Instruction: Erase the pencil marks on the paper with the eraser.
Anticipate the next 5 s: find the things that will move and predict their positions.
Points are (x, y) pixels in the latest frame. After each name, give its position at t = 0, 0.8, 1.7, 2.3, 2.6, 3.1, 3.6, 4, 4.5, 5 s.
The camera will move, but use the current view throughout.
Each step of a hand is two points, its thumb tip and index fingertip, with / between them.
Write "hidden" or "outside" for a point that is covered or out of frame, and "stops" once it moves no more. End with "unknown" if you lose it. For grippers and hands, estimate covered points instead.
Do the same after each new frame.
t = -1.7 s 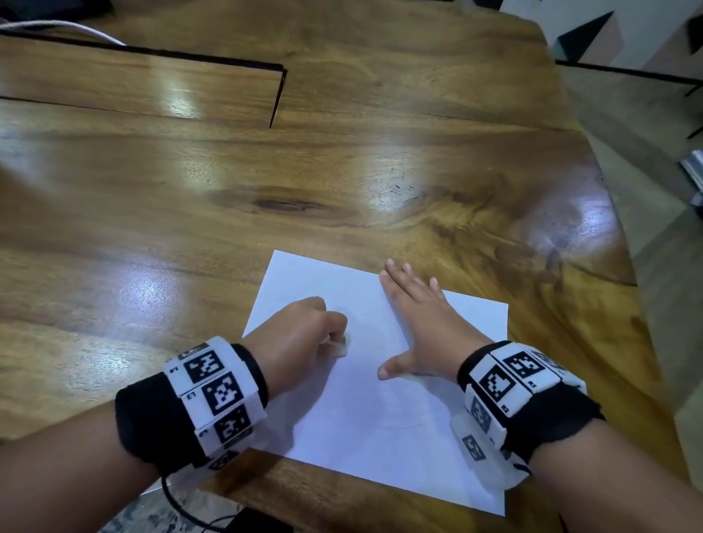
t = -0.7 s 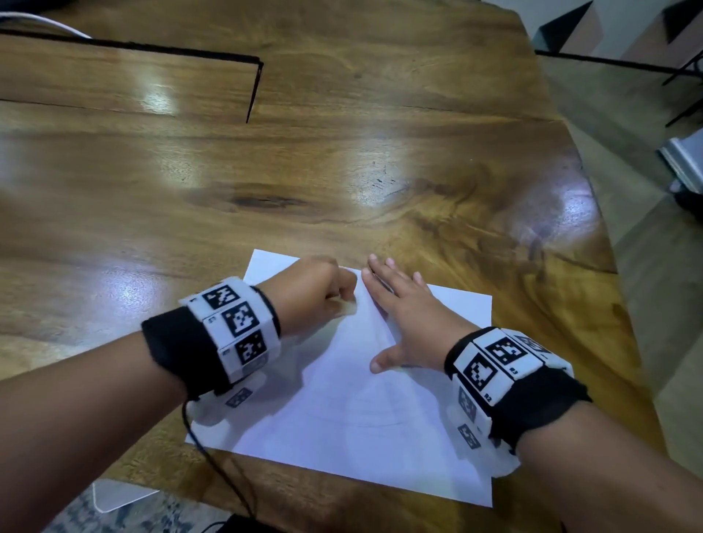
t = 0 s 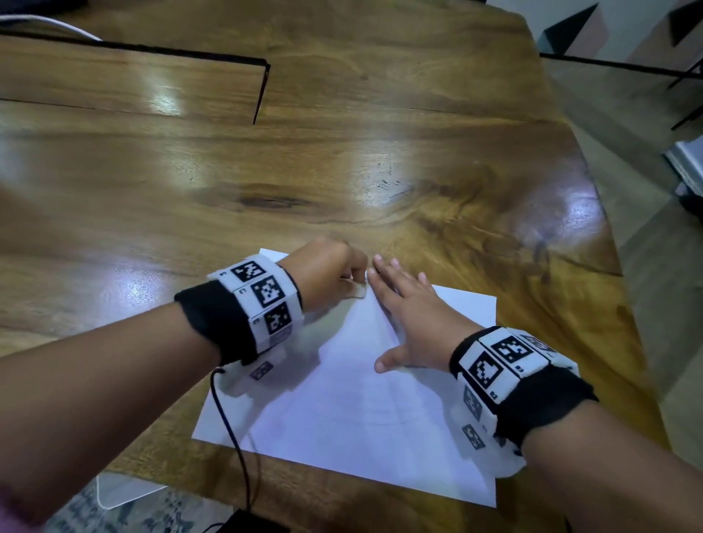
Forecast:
small white eraser: (357, 290) (327, 372) (337, 345) (322, 361) (319, 386) (332, 372) (340, 352) (328, 405) (330, 392) (333, 361)
left hand: (364, 288)/(360, 287) (317, 372)/(310, 381) (340, 343)/(338, 343) (332, 357)/(321, 362) (324, 381)/(315, 384) (338, 371)/(329, 375) (346, 355)/(335, 358) (324, 402)/(325, 409) (335, 389)/(332, 393) (333, 364)/(332, 370)

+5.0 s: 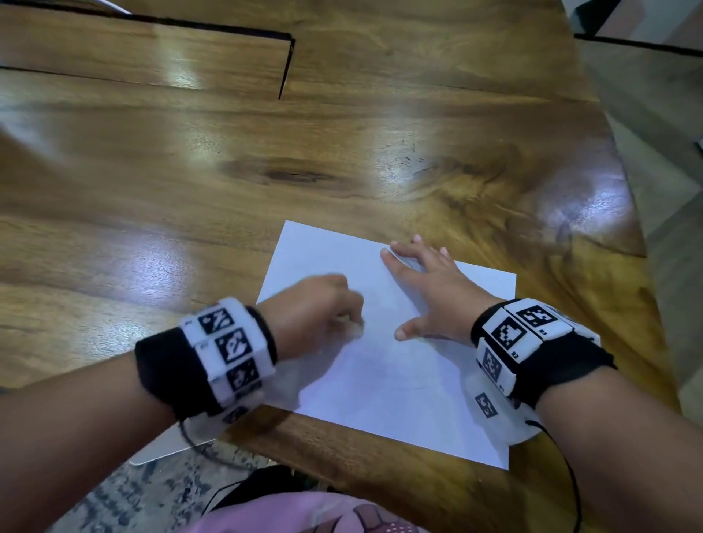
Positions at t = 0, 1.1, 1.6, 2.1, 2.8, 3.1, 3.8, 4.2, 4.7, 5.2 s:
small white eraser: (355, 329) (353, 331) (366, 313) (351, 370) (374, 306) (392, 255) (365, 292) (350, 307) (322, 317) (367, 253)
white sheet of paper: (380, 336) (380, 336) (380, 336) (380, 336) (380, 336) (380, 336) (385, 346) (386, 348) (360, 338) (361, 337)
left hand: (355, 331)/(354, 336) (356, 332)/(355, 333) (371, 312)/(363, 314) (347, 373)/(344, 381) (377, 306)/(365, 305) (399, 250)/(397, 242) (367, 290)/(367, 281) (356, 305)/(351, 308) (318, 309)/(331, 308) (374, 248)/(368, 241)
right hand: (388, 332)/(381, 243) (388, 332)/(379, 242) (387, 332)/(379, 242) (405, 321)/(390, 242) (406, 321)/(396, 243) (405, 322)/(396, 245) (404, 321)/(394, 248) (399, 374)/(410, 258) (376, 355)/(381, 256) (373, 351)/(381, 249)

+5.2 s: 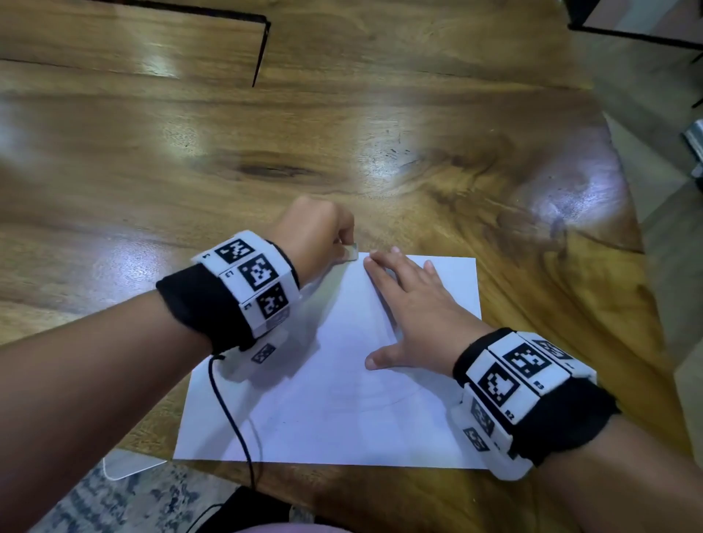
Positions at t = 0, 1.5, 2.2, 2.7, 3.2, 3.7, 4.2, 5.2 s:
small white eraser: (349, 254) (357, 254) (324, 344) (323, 330) (317, 325) (319, 349) (320, 345) (355, 273)
left hand: (356, 248)/(350, 240) (362, 249)/(354, 246) (322, 332)/(318, 333) (331, 323)/(317, 322) (322, 325)/(311, 321) (312, 345)/(303, 353) (324, 344)/(305, 353) (358, 270)/(357, 262)

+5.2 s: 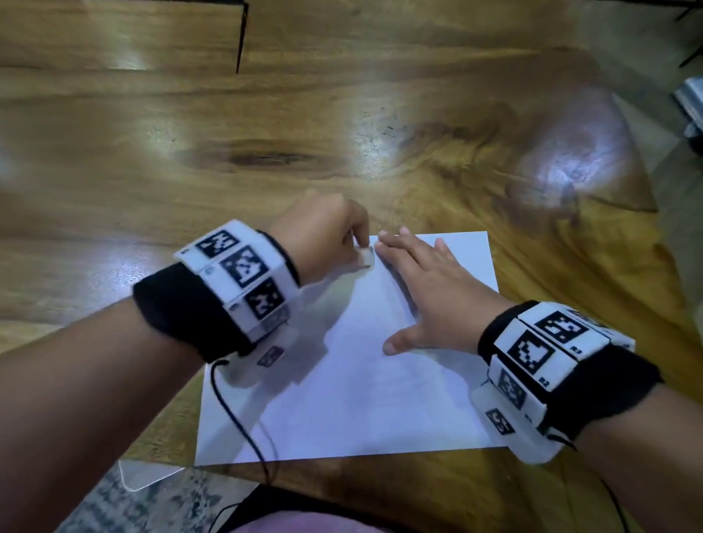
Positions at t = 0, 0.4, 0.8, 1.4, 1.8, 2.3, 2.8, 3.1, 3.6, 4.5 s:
small white eraser: (365, 257) (351, 312) (350, 356) (345, 287) (341, 301) (353, 324) (351, 373) (357, 313) (350, 316) (372, 266)
left hand: (367, 254)/(366, 245) (351, 309)/(347, 308) (351, 345)/(350, 347) (350, 289)/(338, 288) (350, 297)/(339, 296) (360, 320)/(347, 322) (357, 358)/(347, 367) (367, 313)/(353, 313) (348, 316)/(351, 310) (370, 260)/(366, 260)
right hand: (374, 350)/(370, 235) (375, 351)/(371, 235) (375, 350)/(371, 234) (374, 349)/(370, 235) (375, 349)/(371, 235) (375, 350)/(371, 236) (376, 349)/(372, 235) (375, 349)/(371, 235) (378, 346)/(376, 233) (384, 334)/(377, 233)

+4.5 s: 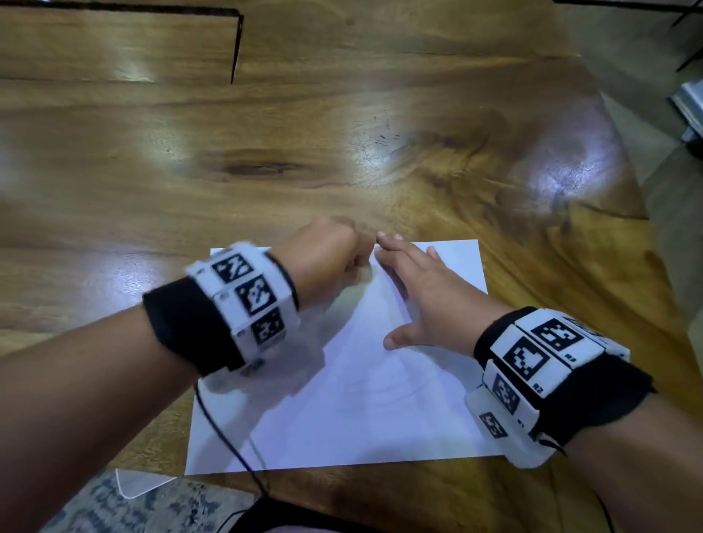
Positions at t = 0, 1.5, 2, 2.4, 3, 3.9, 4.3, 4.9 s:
small white eraser: (364, 275) (360, 307) (358, 331) (346, 367) (345, 334) (325, 403) (344, 359) (366, 347)
left hand: (361, 268)/(357, 269) (367, 304)/(357, 299) (362, 321)/(356, 321) (333, 363)/(328, 367) (342, 322)/(343, 326) (325, 383)/(325, 385) (349, 356)/(345, 347) (371, 343)/(358, 345)
right hand: (375, 342)/(368, 241) (382, 350)/(392, 240) (383, 350)/(392, 240) (382, 351)/(393, 240) (382, 350)/(394, 241) (385, 350)/(396, 246) (386, 407)/(387, 272) (387, 409)/(384, 272)

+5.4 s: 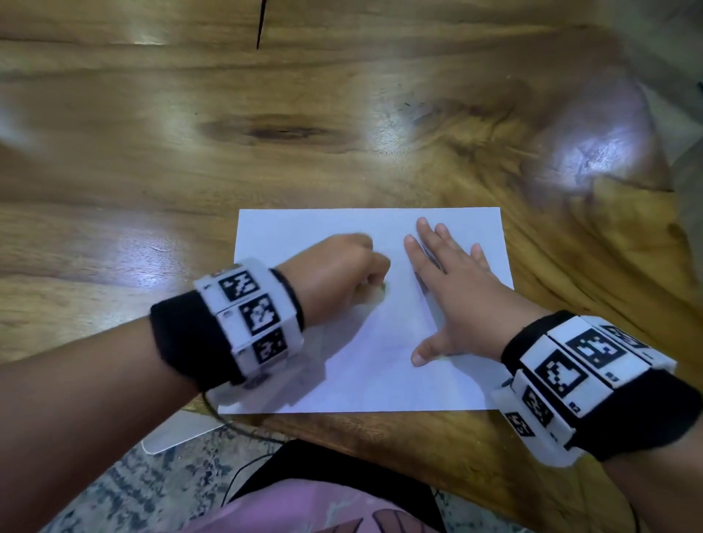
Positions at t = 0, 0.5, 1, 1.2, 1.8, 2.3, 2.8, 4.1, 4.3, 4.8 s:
small white eraser: (376, 293) (368, 294) (397, 301) (366, 371) (390, 314) (398, 308) (412, 292) (428, 237) (400, 302) (380, 330)
left hand: (383, 286)/(370, 291) (372, 299)/(354, 299) (404, 299)/(395, 297) (359, 356)/(358, 354) (397, 313)/(386, 311) (404, 302)/(393, 305) (418, 284)/(413, 288) (428, 230)/(422, 229) (396, 296)/(388, 299) (372, 309)/(366, 306)
right hand: (406, 364)/(408, 235) (406, 365)/(408, 234) (405, 366)/(407, 236) (405, 365)/(408, 234) (405, 365)/(408, 234) (404, 365)/(407, 234) (405, 365)/(406, 235) (414, 331)/(440, 213) stops

